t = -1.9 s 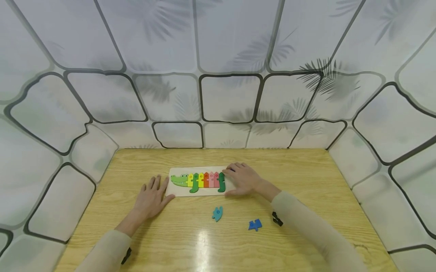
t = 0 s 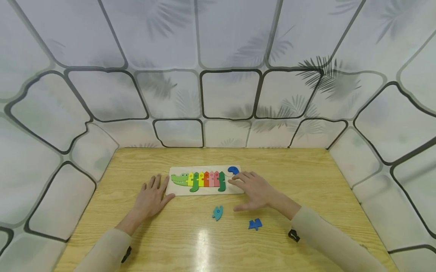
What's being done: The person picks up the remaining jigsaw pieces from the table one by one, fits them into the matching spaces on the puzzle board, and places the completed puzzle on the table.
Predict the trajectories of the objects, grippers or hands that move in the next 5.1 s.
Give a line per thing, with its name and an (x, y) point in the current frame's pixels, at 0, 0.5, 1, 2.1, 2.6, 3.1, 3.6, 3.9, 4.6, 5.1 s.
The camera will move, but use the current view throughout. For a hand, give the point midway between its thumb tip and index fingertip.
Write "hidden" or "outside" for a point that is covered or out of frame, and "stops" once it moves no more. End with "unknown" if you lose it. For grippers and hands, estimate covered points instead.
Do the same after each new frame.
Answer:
right hand: (231, 194) (235, 202) (240, 209) (247, 223) (249, 223) (249, 222) (249, 219) (249, 217) (250, 218) (254, 220)

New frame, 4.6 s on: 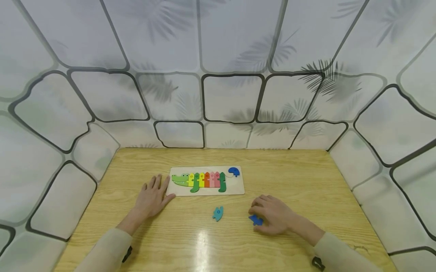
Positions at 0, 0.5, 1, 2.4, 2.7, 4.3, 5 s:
dark blue puzzle piece: (256, 220) (256, 221) (258, 221) (252, 215) (250, 212) (238, 191) (236, 185)
right hand: (250, 220) (253, 222) (256, 221) (251, 216) (249, 213) (238, 193) (235, 186)

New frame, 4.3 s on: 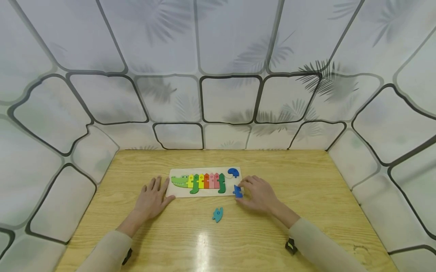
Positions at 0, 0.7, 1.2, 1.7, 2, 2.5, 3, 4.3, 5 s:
dark blue puzzle piece: (238, 192) (235, 186) (233, 183) (231, 182) stops
right hand: (237, 194) (234, 187) (232, 184) (230, 183) stops

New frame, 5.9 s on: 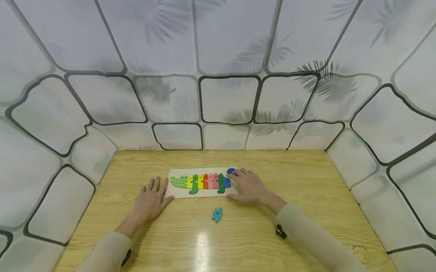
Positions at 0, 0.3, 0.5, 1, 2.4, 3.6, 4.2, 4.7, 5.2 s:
right hand: (226, 185) (226, 188) (225, 190) (223, 196) (216, 212) stops

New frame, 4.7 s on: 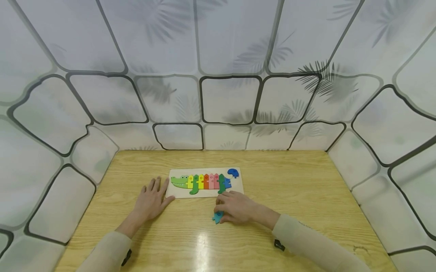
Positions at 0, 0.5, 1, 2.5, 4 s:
teal puzzle piece: (218, 216) (219, 215) (222, 210) (230, 191) (235, 182)
right hand: (216, 218) (218, 216) (220, 212) (229, 192) (232, 182)

